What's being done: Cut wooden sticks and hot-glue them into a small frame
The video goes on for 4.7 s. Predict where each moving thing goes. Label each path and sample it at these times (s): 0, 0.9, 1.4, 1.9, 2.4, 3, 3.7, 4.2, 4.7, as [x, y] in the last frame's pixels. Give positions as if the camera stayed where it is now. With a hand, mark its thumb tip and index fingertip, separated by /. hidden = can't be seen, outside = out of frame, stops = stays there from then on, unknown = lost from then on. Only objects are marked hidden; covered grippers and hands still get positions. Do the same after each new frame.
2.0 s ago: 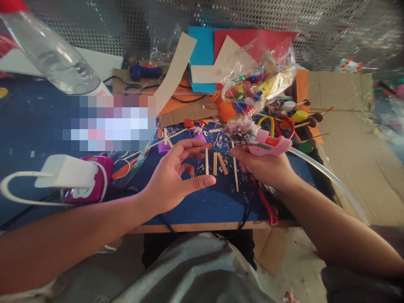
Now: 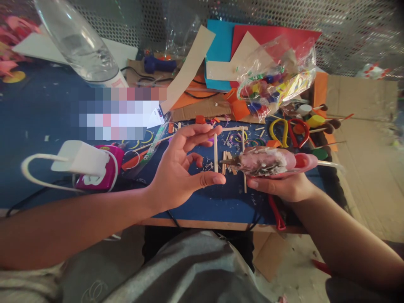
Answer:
short wooden stick: [216, 153] [217, 157] [217, 158] [218, 159] [218, 159] [219, 162] [220, 163] stops
left hand: [232, 184]/[208, 133] [233, 192]/[208, 134] [231, 191]/[208, 135] [225, 200]/[209, 135] [226, 200]/[210, 137] [227, 204]/[212, 138] [227, 211]/[212, 140] stops
right hand: [242, 186]/[231, 169] [243, 191]/[235, 183] [244, 188]/[234, 181] [244, 189]/[234, 180] [244, 187]/[234, 180] [244, 187]/[234, 179] [245, 186]/[234, 177] stops

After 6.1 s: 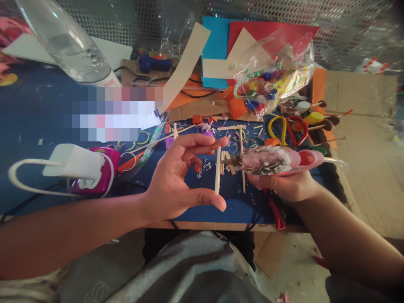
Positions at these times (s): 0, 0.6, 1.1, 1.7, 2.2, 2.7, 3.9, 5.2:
pink hot glue gun: [276, 161] [277, 159] [278, 157] [278, 155] stops
left hand: [222, 223]/[214, 144] [225, 221]/[214, 145] [222, 228]/[214, 146] [224, 227]/[213, 147] [225, 224]/[212, 147] [223, 225]/[211, 147] [228, 221]/[217, 147] [227, 215]/[214, 144]
right hand: [243, 180]/[234, 170] [244, 179]/[235, 168] [244, 176]/[236, 165] [245, 177]/[238, 162] [246, 175]/[238, 159] [246, 175]/[238, 158] [245, 172]/[235, 157] [248, 172]/[240, 160]

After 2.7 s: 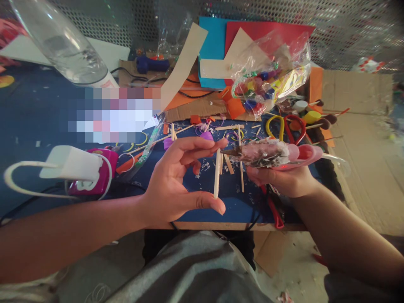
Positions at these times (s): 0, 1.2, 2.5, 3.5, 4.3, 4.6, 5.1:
pink hot glue gun: [275, 154] [274, 153] [275, 152] [273, 154] [274, 159] [273, 160] [273, 165]
left hand: [220, 226]/[209, 148] [226, 221]/[214, 147] [225, 215]/[211, 144] [225, 219]/[211, 147] [223, 215]/[211, 144] stops
right hand: [244, 175]/[236, 158] [243, 172]/[233, 157] [245, 172]/[238, 160] [244, 175]/[234, 157] [242, 181]/[232, 169] [243, 182]/[231, 169] [243, 186]/[233, 179]

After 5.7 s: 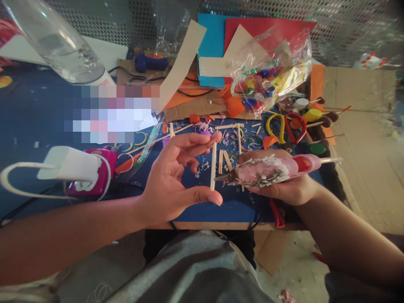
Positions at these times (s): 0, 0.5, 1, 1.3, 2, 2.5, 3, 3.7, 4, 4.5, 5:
pink hot glue gun: [272, 170] [272, 175] [272, 175] [272, 175] [272, 168] [272, 164] [272, 168] [274, 163] [274, 163] [274, 167] [272, 161]
left hand: [220, 212]/[208, 141] [221, 212]/[208, 141] [220, 215]/[207, 141] [221, 215]/[208, 142] [221, 220]/[209, 143] [219, 221]/[207, 144] [218, 221]/[208, 144] [219, 222]/[210, 144] [218, 222]/[209, 143] stops
right hand: [245, 191]/[238, 187] [248, 195]/[246, 193] [245, 196]/[248, 193] [251, 195]/[246, 192] [244, 190]/[237, 184] [243, 187]/[234, 181] [243, 189]/[239, 184] [241, 184]/[231, 173] [241, 184]/[231, 174] [243, 189]/[239, 183] [243, 185]/[233, 173]

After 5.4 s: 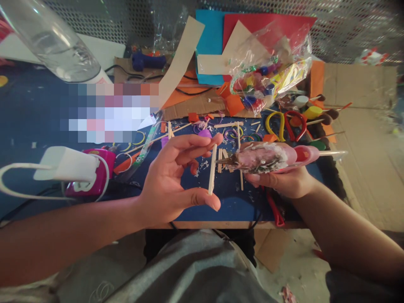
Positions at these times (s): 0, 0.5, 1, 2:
pink hot glue gun: [271, 157] [270, 153] [271, 135] [238, 146]
short wooden stick: [212, 168] [212, 168] [199, 150] [204, 167]
left hand: [216, 221]/[206, 144] [216, 221]/[205, 144] [211, 194]/[190, 127] [214, 218]/[188, 142]
right hand: [242, 182]/[229, 169] [242, 172]/[233, 160] [239, 146]/[243, 145] [220, 170]/[224, 149]

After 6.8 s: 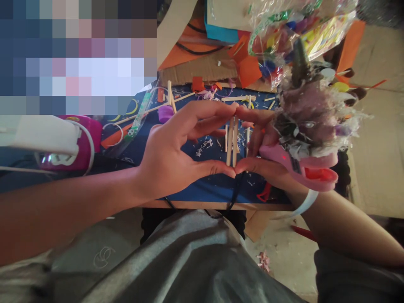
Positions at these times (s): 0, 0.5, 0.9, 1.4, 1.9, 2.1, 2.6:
pink hot glue gun: hidden hidden [293, 118] [288, 116] [275, 118] [271, 119] [292, 117]
short wooden stick: [230, 141] [232, 143] [229, 136] [227, 131] [228, 133] [226, 134] [229, 141]
short wooden stick: hidden hidden [239, 125] [240, 125] [232, 129] [229, 131] [236, 127]
left hand: [236, 180]/[244, 106] [239, 193]/[246, 129] [230, 175]/[247, 118] [233, 169]/[237, 128] [236, 177]/[229, 125] [234, 173]/[227, 126] [231, 176]/[228, 114]

